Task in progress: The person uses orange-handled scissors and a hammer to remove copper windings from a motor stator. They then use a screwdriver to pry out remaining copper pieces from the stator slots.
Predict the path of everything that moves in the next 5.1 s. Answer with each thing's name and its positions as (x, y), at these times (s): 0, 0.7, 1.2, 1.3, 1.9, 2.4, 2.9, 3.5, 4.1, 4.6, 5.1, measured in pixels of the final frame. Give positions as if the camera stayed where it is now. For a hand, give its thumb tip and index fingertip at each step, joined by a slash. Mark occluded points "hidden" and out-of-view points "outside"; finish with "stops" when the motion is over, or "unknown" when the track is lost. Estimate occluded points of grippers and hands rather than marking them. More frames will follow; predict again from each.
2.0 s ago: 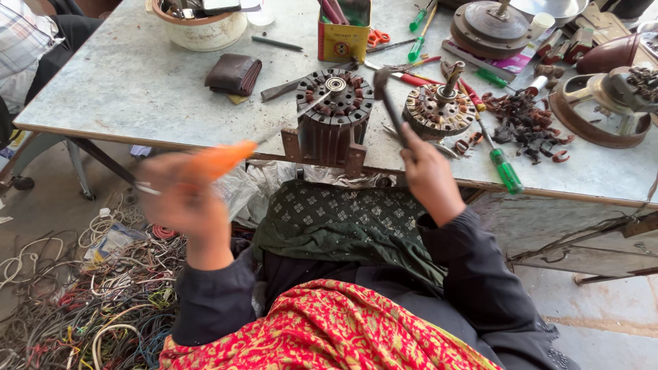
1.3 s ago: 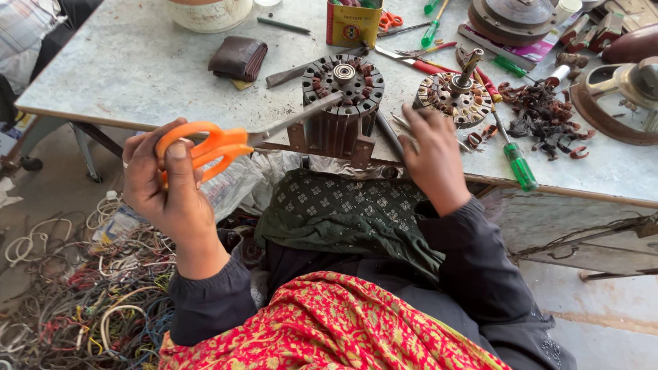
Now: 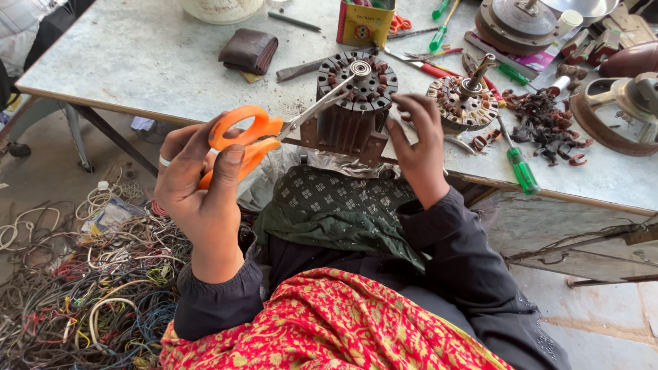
large orange-handled scissors: (280, 132) (317, 164) (299, 153) (296, 148) (282, 146) (296, 150) (282, 145) (270, 136) (263, 128) (259, 122) (274, 133)
left hand: (241, 144)/(227, 124) (308, 211)/(315, 200) (285, 192)/(272, 172) (275, 187)/(264, 166) (263, 178)/(253, 170) (289, 191)/(281, 172) (254, 174)/(252, 165) (223, 146)/(228, 145) (206, 128)/(213, 125) (200, 117)/(196, 117) (237, 148)/(225, 145)
right hand: (389, 119)/(392, 97) (381, 137)/(379, 129) (377, 139)/(378, 130) (377, 139)/(379, 130) (376, 121)/(386, 88) (361, 67)/(355, 57) (360, 66)/(353, 57) (359, 65)/(353, 56) (355, 66)/(350, 58) (359, 71)/(357, 55) (357, 68)/(354, 52)

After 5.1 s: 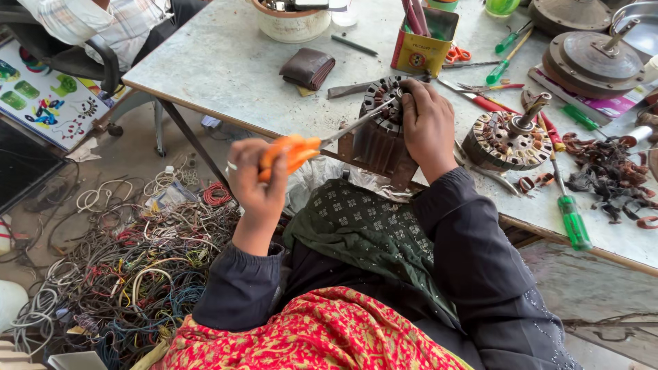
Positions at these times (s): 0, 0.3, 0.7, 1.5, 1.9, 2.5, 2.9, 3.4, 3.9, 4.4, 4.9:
large orange-handled scissors: (317, 145) (311, 145) (307, 153) (306, 220) stops
gray metal pipe fitting with curved spout: hidden hidden (146, 46) (146, 46) (226, 22) (171, 145) (311, 308) (327, 323) (323, 319) (330, 315) (341, 310)
left hand: (282, 153)/(273, 148) (282, 150)/(273, 148) (263, 188)/(271, 142) (264, 60)/(217, 39) (240, 54)/(225, 51) (164, 193)/(143, 154) (242, 338)/(261, 306) (277, 345)/(295, 313) (278, 337)/(292, 308) (290, 349)/(295, 319) (304, 351)/(318, 309)
right hand: (406, 96)/(406, 82) (403, 94)/(403, 81) (420, 103)/(423, 81) (442, 184)/(451, 173) (486, 228)/(493, 218) (419, 219)/(431, 197) (382, 305)/(379, 285) (401, 331)/(425, 315) (390, 320)/(396, 316) (396, 306)/(399, 302) (398, 289)/(406, 271)

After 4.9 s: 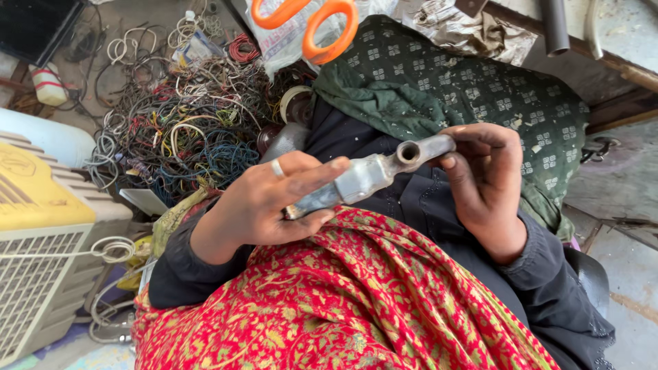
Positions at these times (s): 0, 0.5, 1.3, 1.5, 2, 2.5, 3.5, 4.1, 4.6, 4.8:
gray metal pipe fitting with curved spout: (370, 175) (420, 174) outside outside outside outside outside outside outside outside
left hand: (324, 216)/(341, 166) (349, 196)/(354, 153) (384, 175)/(396, 139) (365, 167)/(368, 141) (372, 167)/(371, 145) (381, 167)/(384, 144) (386, 168)/(387, 146) (393, 168)/(393, 149) (396, 169)/(396, 147) (445, 169)/(454, 145)
right hand: (445, 156)/(462, 132) (461, 201)/(470, 113) outside outside outside outside outside outside outside outside

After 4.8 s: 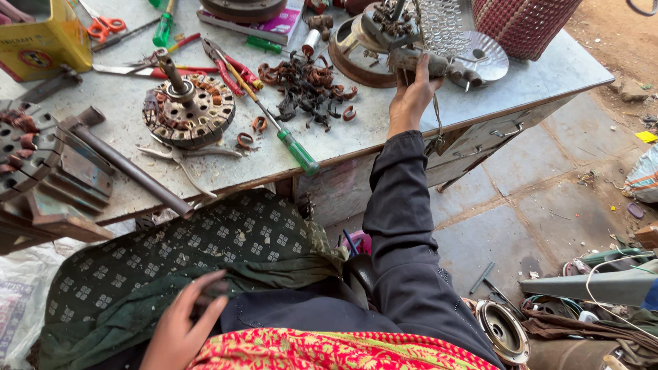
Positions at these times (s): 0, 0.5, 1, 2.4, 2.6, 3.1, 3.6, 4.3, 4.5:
gray metal pipe fitting with curved spout: (434, 66) (432, 68) (426, 73) (391, 94) (393, 87) (472, 229) (187, 329) outside outside
left hand: (222, 302)/(219, 274) (376, 73)/(351, 25) (386, 51)/(359, 15) (386, 48)/(350, 11) (383, 44)/(350, 7) (471, 180)/(469, 133) (111, 360)/(117, 295) outside outside
right hand: (425, 60)/(444, 77) (418, 57)/(438, 60) (408, 63)/(423, 61) (384, 86)/(389, 76) (393, 88)/(399, 70) (394, 166)/(373, 134) (226, 283)/(178, 295) outside (172, 357)/outside

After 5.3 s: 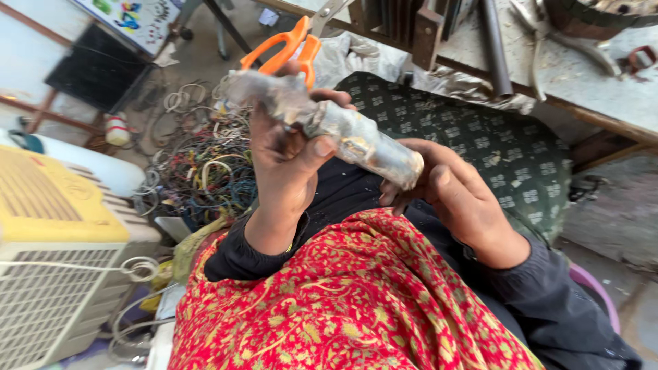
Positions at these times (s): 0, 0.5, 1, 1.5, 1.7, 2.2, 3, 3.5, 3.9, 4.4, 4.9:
gray metal pipe fitting with curved spout: (334, 128) (313, 124) (324, 130) (325, 147) (319, 145) (316, 144) (329, 170) (347, 153) (349, 163) (328, 187) (460, 67)
left hand: (331, 143)/(295, 70) (309, 137)/(261, 65) (307, 152)/(272, 90) (313, 170)/(291, 124) (301, 163)/(280, 116) (282, 147)/(283, 117) (302, 169)/(331, 151) (317, 169)/(344, 110) (318, 162)/(346, 106) (327, 190)/(332, 144) (472, 83)/(460, 1)
right hand: (437, 172)/(394, 147) (395, 179)/(382, 142) (412, 155)/(373, 153) (411, 151)/(371, 189) (413, 151)/(377, 193) (410, 153)/(376, 196) (367, 220)/(357, 173) (388, 198)/(356, 182) (404, 185)/(360, 211) (359, 210)/(336, 211) (546, 136)/(553, 83)

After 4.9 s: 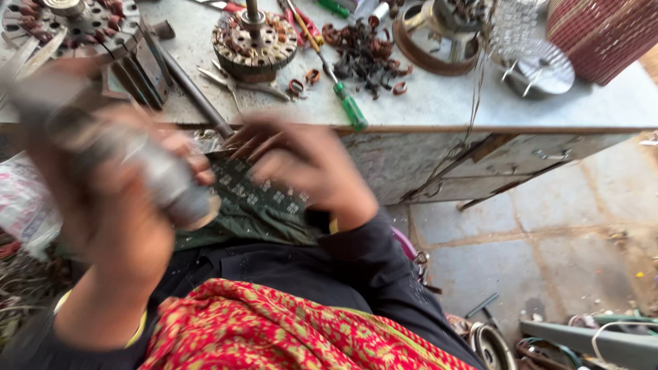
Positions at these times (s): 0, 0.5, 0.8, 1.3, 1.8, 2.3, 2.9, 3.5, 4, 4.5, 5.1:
gray metal pipe fitting with curved spout: (123, 154) outside outside outside outside outside outside outside outside outside (448, 131)
left hand: (134, 167)/(96, 99) outside outside (463, 0)/outside outside (454, 1)/outside outside (450, 5)/outside outside outside (450, 147)/(455, 103)
right hand: (262, 168)/(250, 127) (445, 71)/(469, 56) (429, 85)/(449, 68) (426, 83)/(443, 67) (425, 84)/(442, 68) (427, 84)/(445, 72) (428, 83)/(446, 71) (427, 82)/(446, 71) (421, 80)/(438, 70) (421, 78)/(436, 76) (415, 178)/(430, 145)

